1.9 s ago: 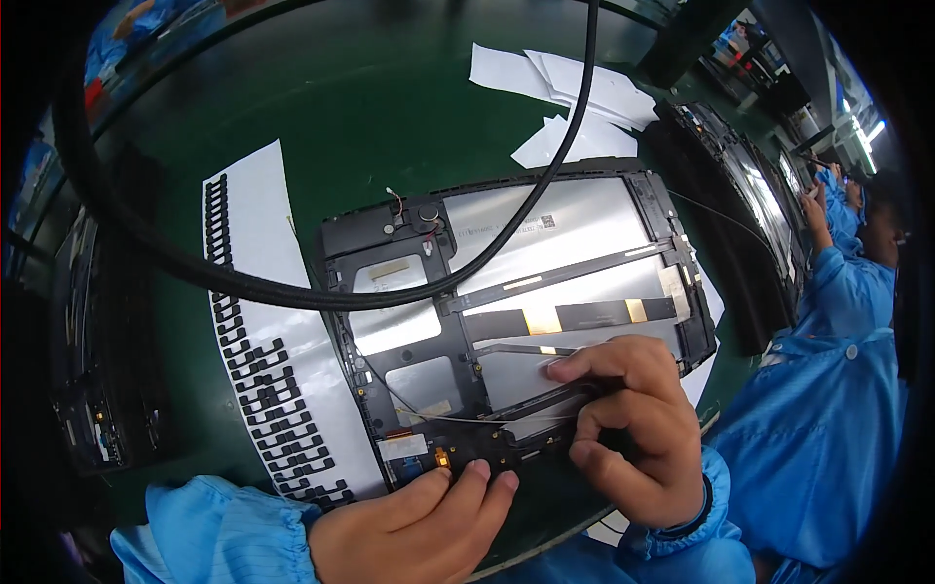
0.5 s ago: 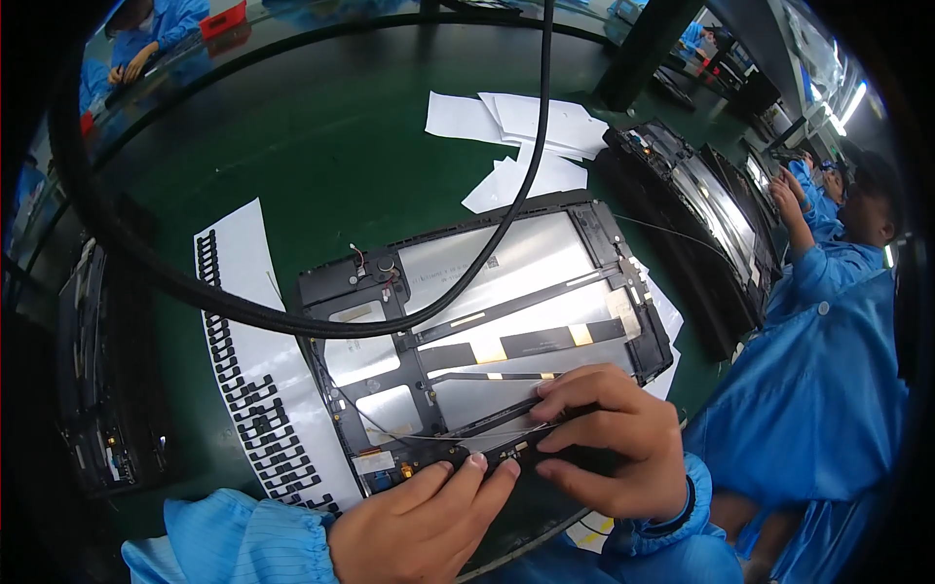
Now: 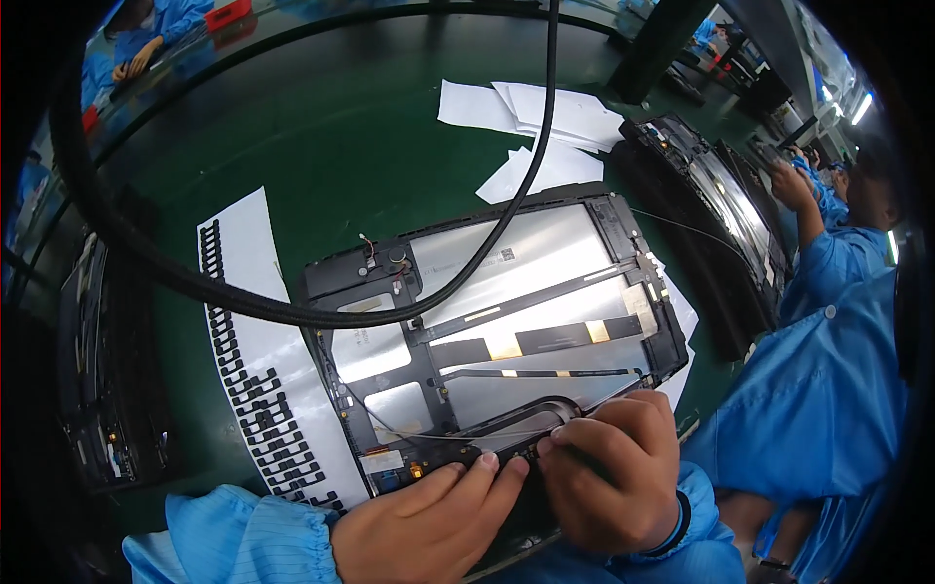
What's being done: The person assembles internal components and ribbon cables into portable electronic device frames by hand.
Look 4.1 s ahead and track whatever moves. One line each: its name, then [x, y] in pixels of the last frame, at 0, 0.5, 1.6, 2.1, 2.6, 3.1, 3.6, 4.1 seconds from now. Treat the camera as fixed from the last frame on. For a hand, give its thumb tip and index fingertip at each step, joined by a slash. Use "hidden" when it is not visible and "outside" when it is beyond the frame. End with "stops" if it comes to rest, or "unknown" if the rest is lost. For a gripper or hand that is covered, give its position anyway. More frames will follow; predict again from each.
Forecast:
black tablet frame with ribbon cables: [497, 333] [492, 327] [511, 339] [519, 312] [536, 305] [537, 304] [535, 303] [534, 313]
left hand: [478, 528]/[493, 490] [473, 526]/[499, 488] [344, 552]/[356, 504] [552, 476]/[569, 440] [568, 484]/[591, 441] [617, 469]/[624, 413] [611, 471]/[621, 416] [573, 466]/[602, 428]
right hand: [552, 466]/[550, 457] [562, 475]/[552, 450] [658, 453]/[663, 449] [642, 406]/[645, 399] [643, 403]/[648, 396] [647, 413]/[654, 398] [640, 413]/[648, 393] [639, 404]/[648, 396]

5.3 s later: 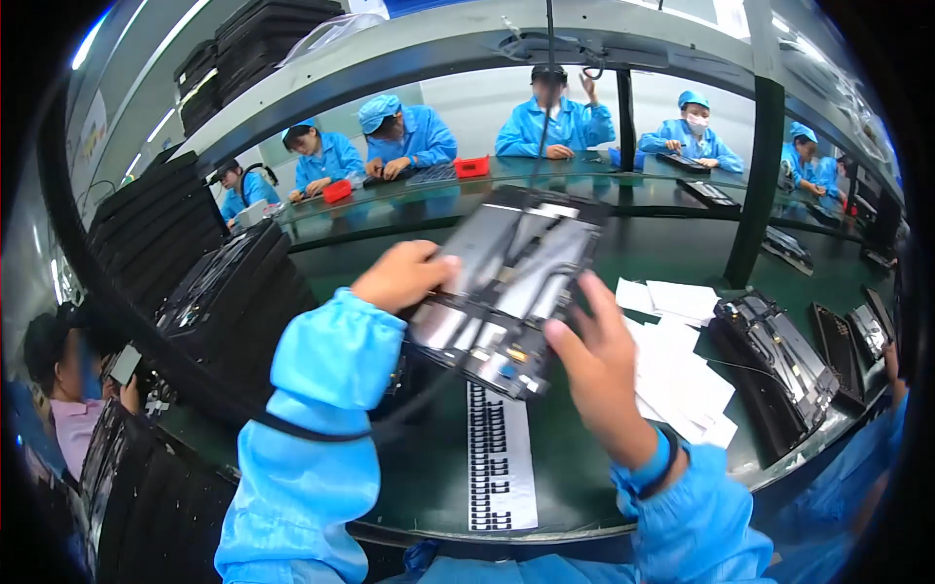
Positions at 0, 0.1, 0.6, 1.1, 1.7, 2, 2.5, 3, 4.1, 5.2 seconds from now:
black tablet frame with ribbon cables: [508, 289] [421, 288] [376, 333] [377, 338] [379, 337] [377, 338] [380, 327] stops
pile of white backing papers: [675, 365] [675, 365] [675, 365] [675, 365] [675, 365] [675, 365] [675, 365] [654, 360] [638, 369] [647, 386]
left hand: [459, 270]/[448, 284] [360, 271]/[362, 282] [320, 332]/[326, 327] [337, 330]/[343, 343] [341, 335]/[344, 348] [304, 353]/[303, 337] outside [634, 476]/[666, 418] [639, 463]/[650, 406] [603, 420]/[606, 378]
right hand: [552, 336]/[584, 285] [460, 315]/[485, 272] [384, 349]/[414, 320] [411, 337]/[435, 324] [434, 310]/[429, 318] [421, 330]/[422, 331] [503, 366]/[508, 337] [662, 458]/[678, 416] [685, 324]/[679, 305] [652, 384]/[671, 353]

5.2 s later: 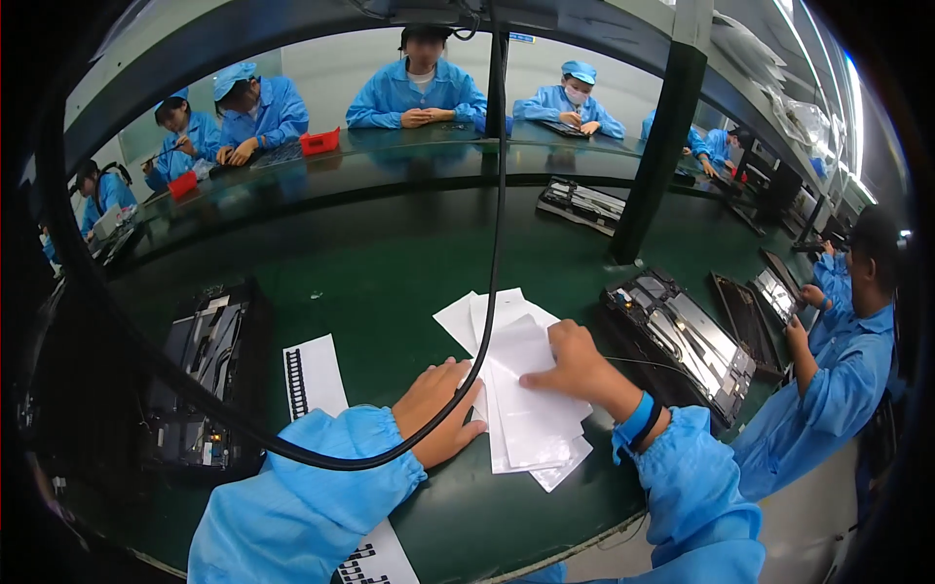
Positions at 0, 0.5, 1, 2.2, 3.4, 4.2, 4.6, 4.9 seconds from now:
pile of white backing papers: [523, 391] [508, 394] [502, 397] [498, 415] [492, 395] [495, 398] [515, 406] [508, 415]
left hand: [477, 432]/[473, 384] [484, 449]/[458, 390] [476, 402]/[441, 343] [447, 447]/[422, 380] [476, 484]/[485, 454] [492, 469]/[476, 401] [495, 485]/[465, 405] [505, 514]/[464, 423]
right hand: [529, 382]/[547, 344] [531, 392]/[548, 358] [541, 354]/[537, 321] [559, 367]/[550, 343] [501, 476]/[521, 408] [509, 457]/[532, 400] [577, 479]/[593, 427] [566, 496]/[577, 444]

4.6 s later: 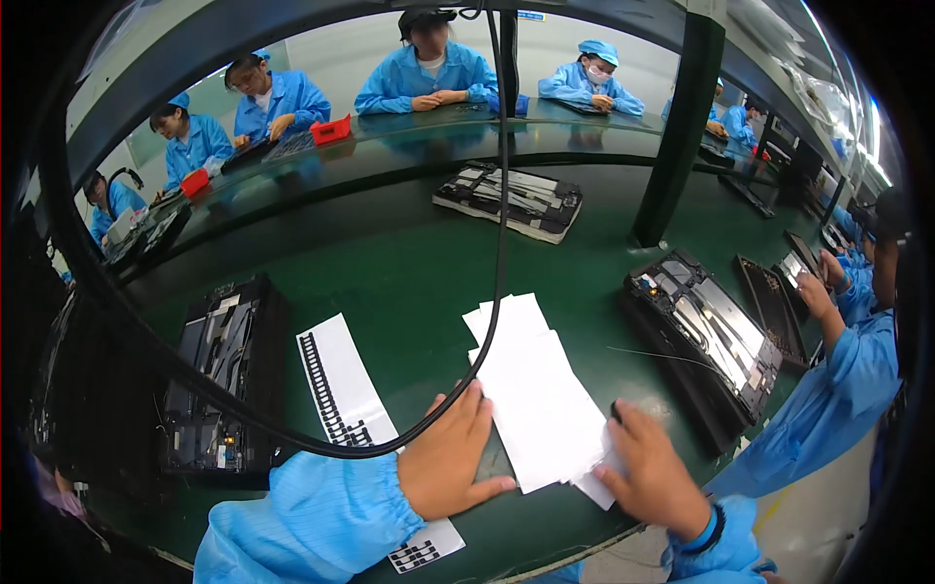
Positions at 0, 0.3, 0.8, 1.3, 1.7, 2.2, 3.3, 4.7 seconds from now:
tablet frame with pale-edged backing: [508, 200] [508, 200] [508, 200] [472, 203] [459, 206] [453, 215] [534, 389] [486, 418]
white sheet with black stickers: [355, 423] [355, 423] [379, 435] [406, 472] [406, 472] [406, 472] [391, 458] [361, 422]
left hand: [510, 484]/[482, 401] [519, 514]/[480, 419] [420, 556]/[398, 475] [410, 212]/[399, 203] [387, 225]/[375, 217] [418, 217]/[375, 201] [412, 546]/[394, 489] [219, 469]/[208, 445]
right hand: [596, 478]/[614, 424] [583, 496]/[596, 443] [550, 520]/[541, 468] [505, 251]/[517, 237] [491, 251]/[486, 241] [498, 217]/[525, 234] [631, 369]/[631, 337] [557, 448]/[554, 435]

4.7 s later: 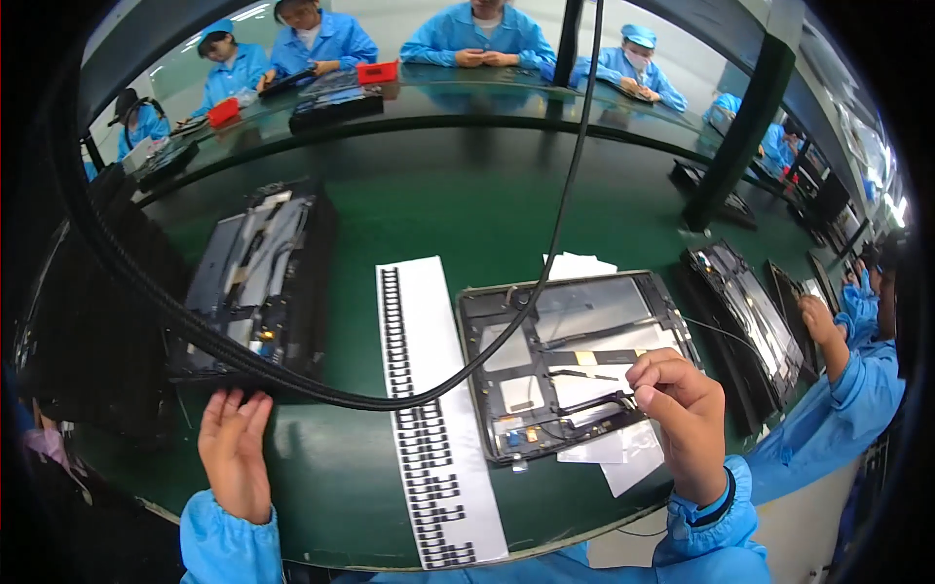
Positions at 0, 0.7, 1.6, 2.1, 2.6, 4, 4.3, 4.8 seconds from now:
tablet frame with pale-edged backing: [573, 362] [574, 358] [577, 358] [574, 357] [571, 358] [587, 338] stops
left hand: [238, 410]/[225, 382] [528, 483]/[556, 464] [553, 476]/[568, 464] [551, 474]/[570, 461] [470, 486]/[508, 460] [602, 458]/[634, 431] [604, 450]/[626, 430] [605, 444]/[633, 424]
right hand: [637, 398]/[636, 385] [613, 446]/[618, 438] [627, 450]/[634, 440] [613, 451]/[617, 434] [615, 459]/[616, 435] [675, 405]/[677, 403] stops

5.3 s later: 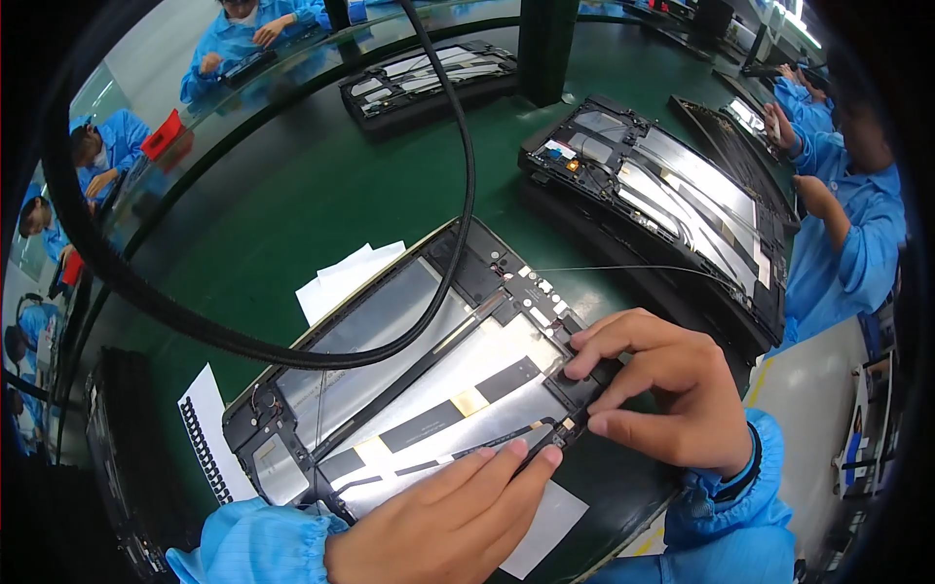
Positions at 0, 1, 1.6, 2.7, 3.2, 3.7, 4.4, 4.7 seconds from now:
tablet frame with pale-edged backing: [409, 387] [404, 380] [399, 342] [64, 453] [113, 443] [125, 455] [114, 481] [114, 481]
tablet frame on black foam tray: [431, 83] [431, 83] [431, 83] [431, 83] [431, 83] [431, 83] [268, 174] [263, 173]
left hand: [508, 529]/[533, 486] [484, 498]/[537, 464] [367, 292]/[334, 278] unknown
right hand: [599, 434]/[599, 420] [590, 430]/[596, 420] [474, 476]/[519, 397] [24, 369]/[48, 361] [104, 408]/[126, 370] [102, 438]/[129, 372] [369, 140]/[395, 142] [333, 134]/[363, 138]

